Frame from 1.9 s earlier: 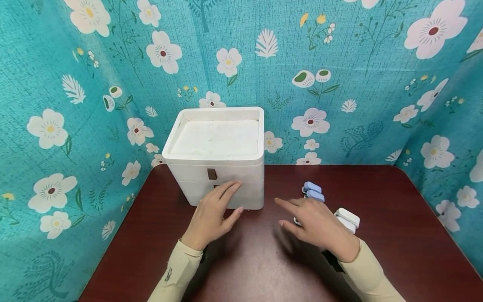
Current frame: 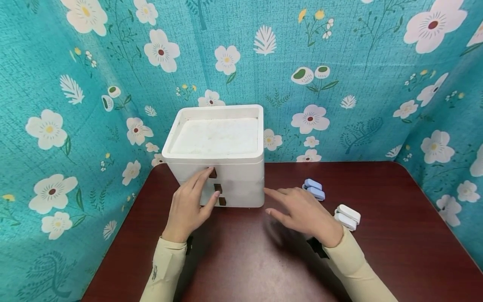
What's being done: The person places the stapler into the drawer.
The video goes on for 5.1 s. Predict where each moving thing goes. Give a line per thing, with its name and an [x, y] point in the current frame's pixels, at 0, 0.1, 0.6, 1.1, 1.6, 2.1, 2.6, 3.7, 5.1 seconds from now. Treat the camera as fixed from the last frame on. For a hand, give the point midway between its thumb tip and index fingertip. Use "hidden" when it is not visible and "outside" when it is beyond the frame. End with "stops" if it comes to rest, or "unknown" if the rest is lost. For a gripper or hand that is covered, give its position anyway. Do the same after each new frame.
left hand: [219, 180] [219, 180] [209, 176] [198, 172] [181, 168] [171, 163] [164, 157] [163, 152] [169, 153]
right hand: [269, 201] [269, 201] [266, 201] [262, 201] [260, 201] [256, 201] [249, 198] [235, 193] [229, 186]

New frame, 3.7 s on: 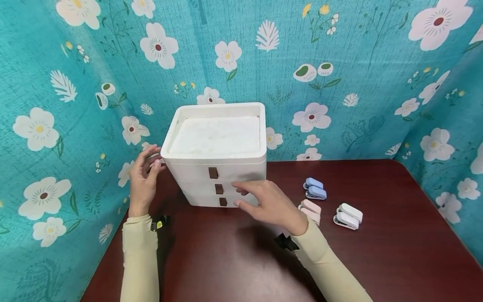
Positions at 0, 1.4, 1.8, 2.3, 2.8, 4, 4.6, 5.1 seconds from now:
white plastic drawer with brown pull tab: [216, 172] [216, 172] [216, 172] [216, 172] [216, 172] [215, 174] [214, 180] [213, 182]
right hand: [237, 194] [231, 187] [227, 183] [221, 181] [218, 180] [215, 184] [215, 195] [215, 202]

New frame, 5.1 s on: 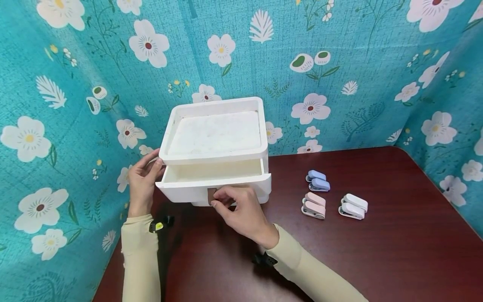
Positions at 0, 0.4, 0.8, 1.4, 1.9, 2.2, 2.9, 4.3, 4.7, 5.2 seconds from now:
white plastic drawer with brown pull tab: [214, 182] [213, 188] [212, 193] [211, 199] stops
right hand: [216, 202] [216, 210] [214, 221] [212, 236] [212, 239] [218, 241] [240, 228] [289, 192] [298, 190] [304, 187]

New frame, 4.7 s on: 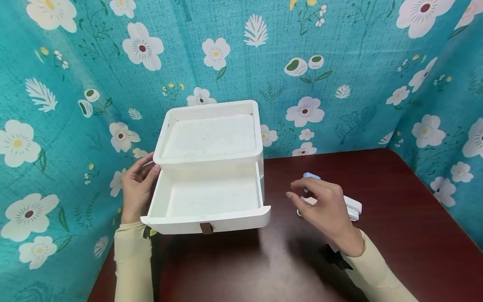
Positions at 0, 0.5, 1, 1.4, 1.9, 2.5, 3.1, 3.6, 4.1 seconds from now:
right hand: [293, 193] [300, 190] [303, 191] [303, 194] [305, 198] [306, 206] [309, 207] [309, 210] [309, 211]

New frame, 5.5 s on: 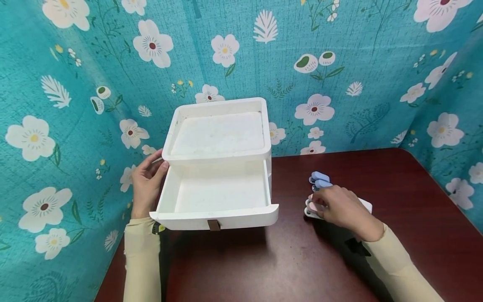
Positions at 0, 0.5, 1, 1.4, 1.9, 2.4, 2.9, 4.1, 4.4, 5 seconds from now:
pink mini stapler: [315, 210] [312, 205] [308, 196] [305, 188] [303, 182] [297, 175] [291, 170] [243, 166] [228, 171] [214, 173]
right hand: [319, 207] [318, 204] [313, 195] [310, 189] [308, 181] [302, 175] [297, 169] [249, 162] [232, 166] [219, 166]

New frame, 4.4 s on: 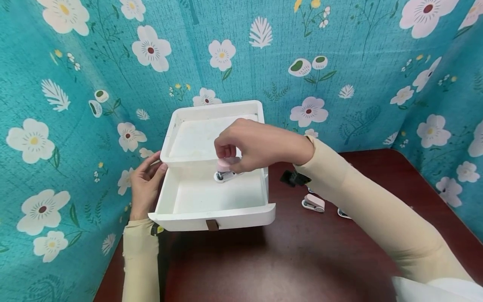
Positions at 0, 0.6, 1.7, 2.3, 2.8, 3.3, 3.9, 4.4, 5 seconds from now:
pink mini stapler: [226, 170] [212, 173] [200, 184] [201, 190] [201, 195] [203, 196] [202, 195] [203, 191] [203, 191]
right hand: [230, 166] [217, 166] [200, 179] [199, 186] [198, 190] [199, 192] [198, 194] [198, 188] [213, 166]

